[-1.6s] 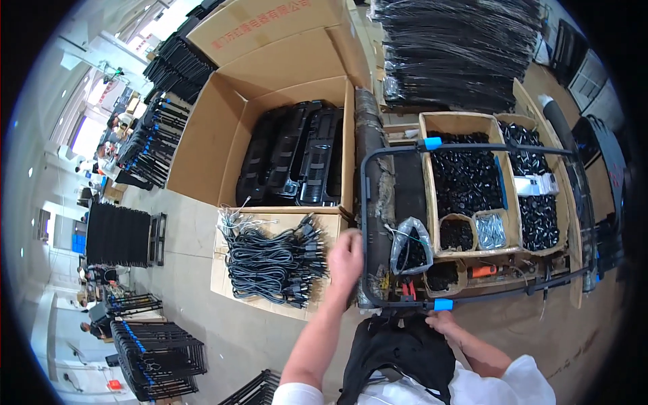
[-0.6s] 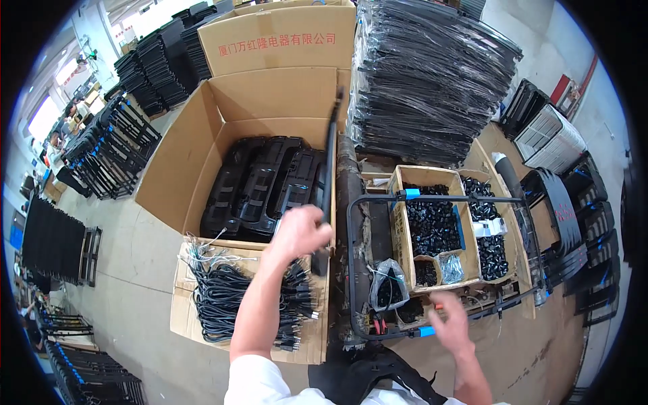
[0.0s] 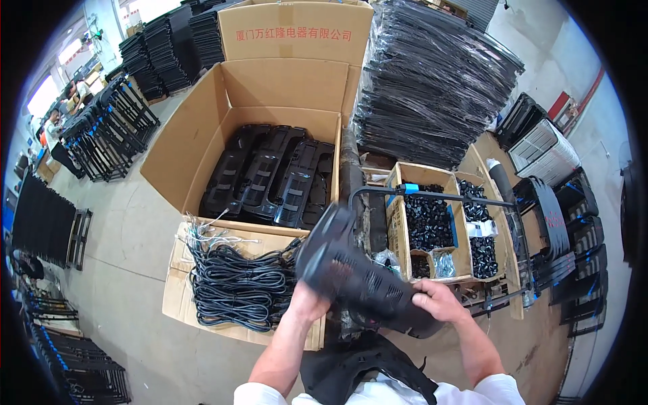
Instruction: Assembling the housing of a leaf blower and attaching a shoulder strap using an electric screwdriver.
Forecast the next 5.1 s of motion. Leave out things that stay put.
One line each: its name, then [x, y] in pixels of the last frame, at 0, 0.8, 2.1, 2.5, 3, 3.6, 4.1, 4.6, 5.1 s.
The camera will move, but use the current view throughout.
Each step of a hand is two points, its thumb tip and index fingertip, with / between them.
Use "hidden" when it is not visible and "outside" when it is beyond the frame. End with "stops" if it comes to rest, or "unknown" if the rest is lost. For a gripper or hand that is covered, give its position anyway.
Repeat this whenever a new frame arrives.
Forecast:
black vented plastic housing cover: [362, 281] [369, 259] [364, 253] stops
orange power screwdriver: [435, 301] [435, 301] [435, 301] [434, 300] [448, 304] [485, 331] [496, 293] [470, 280] [438, 268]
handful of small black screws: hidden hidden hidden hidden [398, 308] [421, 301] [429, 301] [405, 299] [386, 283]
left hand: [314, 266]/[333, 265] [353, 300]/[340, 284] [385, 312]/[386, 308] [398, 306]/[394, 311] [404, 301]/[403, 308] [425, 293]/[427, 299] [431, 288]/[433, 287] [399, 284]/[408, 286] [378, 268]/[388, 268]
right hand: [414, 299]/[410, 292] [374, 268]/[376, 260] [431, 323]/[425, 324] [421, 299]/[418, 304] [439, 304]/[434, 304] [476, 333]/[477, 326] [481, 300]/[487, 283] [457, 289]/[458, 266] [423, 278]/[426, 255]

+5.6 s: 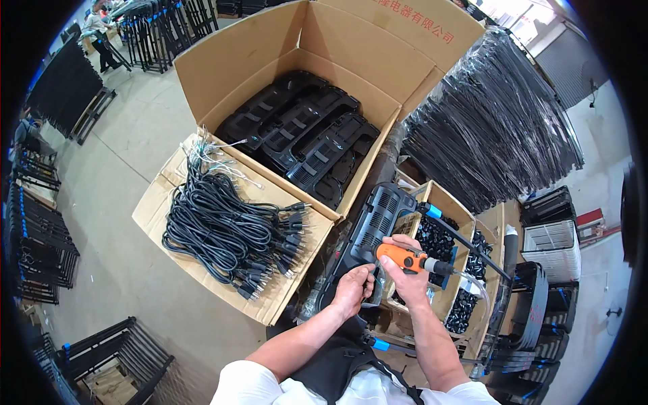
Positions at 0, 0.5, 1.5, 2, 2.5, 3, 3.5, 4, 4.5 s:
orange power screwdriver: [403, 258] [396, 252] [380, 247] [380, 246] [428, 312] [417, 357] [407, 369] [404, 350] [390, 352]
handful of small black screws: [366, 282] [366, 288] [367, 286] [367, 287] [365, 307] [359, 345] [356, 352] hidden hidden
left hand: [365, 268]/[374, 267] [365, 274]/[374, 272] [366, 270]/[376, 273] [370, 271]/[378, 277] [367, 291]/[375, 292] [357, 327]/[364, 333] [351, 338]/[360, 343] [343, 323]/[349, 318] [355, 317]/[357, 310]
right hand: [383, 260]/[396, 239] [377, 255]/[389, 234] [363, 253]/[368, 237] [363, 251]/[369, 233] [411, 314]/[426, 292] [400, 360]/[412, 343] [389, 370]/[400, 354] [389, 353]/[398, 336] [376, 356]/[382, 340]

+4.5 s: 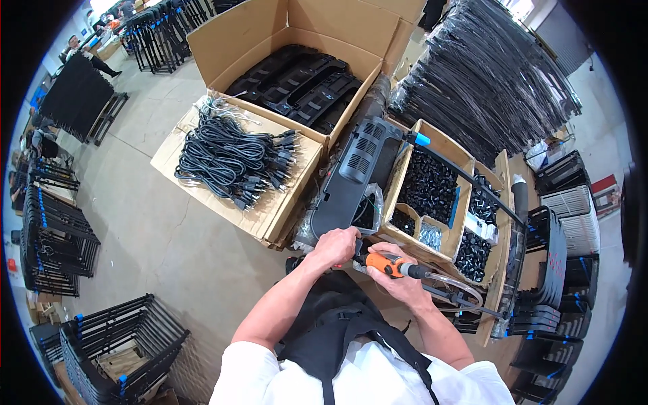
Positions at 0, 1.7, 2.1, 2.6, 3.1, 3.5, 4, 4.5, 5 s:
orange power screwdriver: [386, 264] [384, 267] [368, 253] [352, 247] [352, 242] [346, 238] [364, 223] [358, 215] [341, 210]
handful of small black screws: hidden [338, 271] [344, 276] [338, 273] [333, 270] [330, 265] [326, 242] [331, 239] hidden
left hand: [352, 241]/[355, 236] [334, 252]/[343, 256] [341, 259]/[350, 261] [340, 257]/[344, 265] [330, 254]/[339, 255] [322, 249]/[332, 251] [317, 222]/[327, 224] [323, 221]/[336, 225] [331, 232]/[337, 242]
right hand: [371, 270]/[376, 249] [366, 274]/[372, 250] [353, 260]/[356, 236] [339, 255]/[337, 237] [338, 251]/[337, 236] [335, 253]/[330, 229] [345, 233]/[348, 205] [340, 222]/[345, 198] [325, 216]/[326, 199]

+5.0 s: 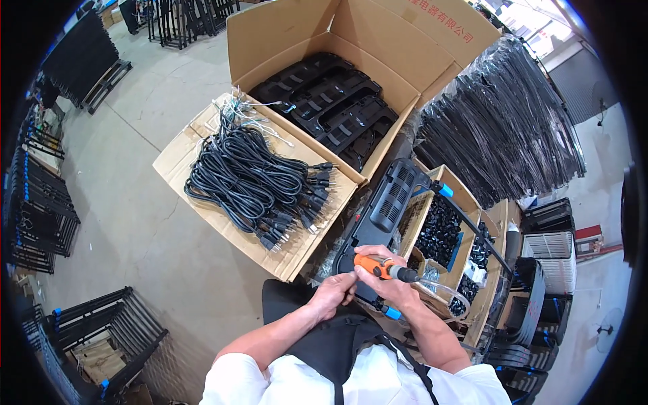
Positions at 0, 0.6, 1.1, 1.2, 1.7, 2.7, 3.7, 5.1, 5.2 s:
orange power screwdriver: [376, 266] [372, 263] [423, 268] [429, 268] [463, 241] [452, 177] [462, 176] [438, 155] [437, 155]
handful of small black screws: hidden hidden [360, 270] [371, 264] [409, 244] [408, 253] [412, 197] [410, 212] [409, 211]
left hand: [352, 276]/[357, 287] [351, 274]/[358, 279] [359, 249]/[366, 256] [369, 245]/[376, 251] [406, 227]/[415, 232] [411, 240]/[415, 243] [406, 181]/[414, 183] [411, 197]/[414, 198] [409, 195]/[413, 196]
right hand: [359, 270]/[362, 252] [355, 269]/[357, 251] [404, 272]/[414, 249] [411, 271]/[422, 248] [449, 240]/[458, 223] [444, 178]/[446, 171] [451, 177]/[453, 165] [428, 159]/[429, 154] [428, 159]/[429, 154]

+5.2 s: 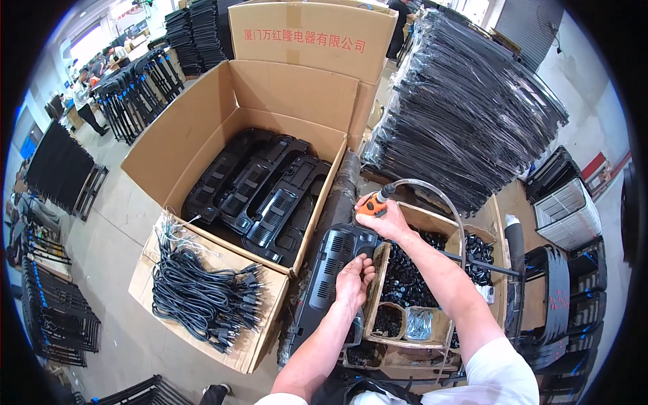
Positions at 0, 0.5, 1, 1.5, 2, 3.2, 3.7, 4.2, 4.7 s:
orange power screwdriver: [373, 207] [380, 214] [372, 230] [351, 222] [340, 224] [483, 389] [494, 376] [488, 364] [467, 333]
handful of small black screws: [363, 274] [349, 259] [347, 258] [355, 277] [376, 328] [360, 356] hidden hidden hidden
left hand: [359, 258]/[365, 257] [337, 245]/[345, 243] [334, 244]/[342, 241] [350, 265]/[358, 262] [374, 316]/[384, 315] [371, 345]/[374, 351] [379, 346]/[376, 349] [385, 295]/[384, 281] [384, 284]/[383, 279]
right hand: [361, 218]/[363, 209] [363, 228]/[365, 206] [357, 243]/[358, 220] [339, 233]/[339, 213] [331, 236]/[331, 225] [474, 384]/[488, 371] [485, 373]/[494, 362] [476, 365]/[485, 353] [460, 335]/[466, 324]

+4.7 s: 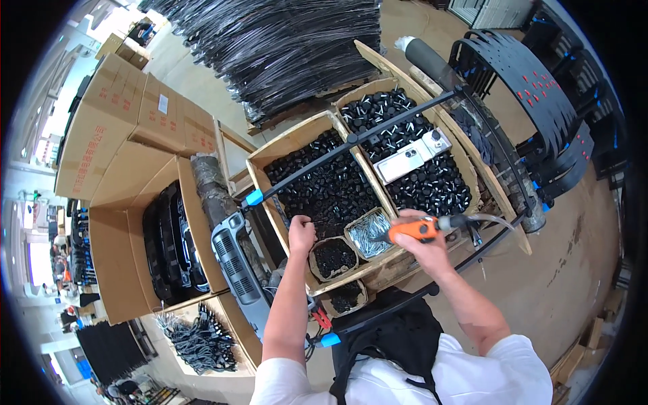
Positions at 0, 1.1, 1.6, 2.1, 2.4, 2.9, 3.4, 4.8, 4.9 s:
orange power screwdriver: [413, 231] [359, 202] stops
small black plastic caps: [307, 224] [336, 312] [331, 306] [326, 299] [321, 291] [317, 304] [299, 313] [285, 318] [286, 318]
silver metal bolts: hidden hidden hidden [338, 259] [321, 287] [309, 303] [287, 314] [282, 318] [281, 318]
left hand: [318, 223]/[317, 217] [330, 302]/[337, 299] [320, 295]/[326, 298] [318, 287]/[327, 284] [315, 291]/[325, 289] [312, 302]/[323, 302] [297, 313]/[306, 308] [282, 320]/[291, 313] [283, 318]/[291, 312]
right hand: [405, 237]/[411, 215] [383, 233]/[384, 231] [379, 223]/[382, 218] [342, 255]/[346, 252] [324, 283]/[327, 277] [314, 303]/[313, 298] [291, 316]/[284, 308] [282, 316]/[281, 314] [281, 317]/[281, 313]

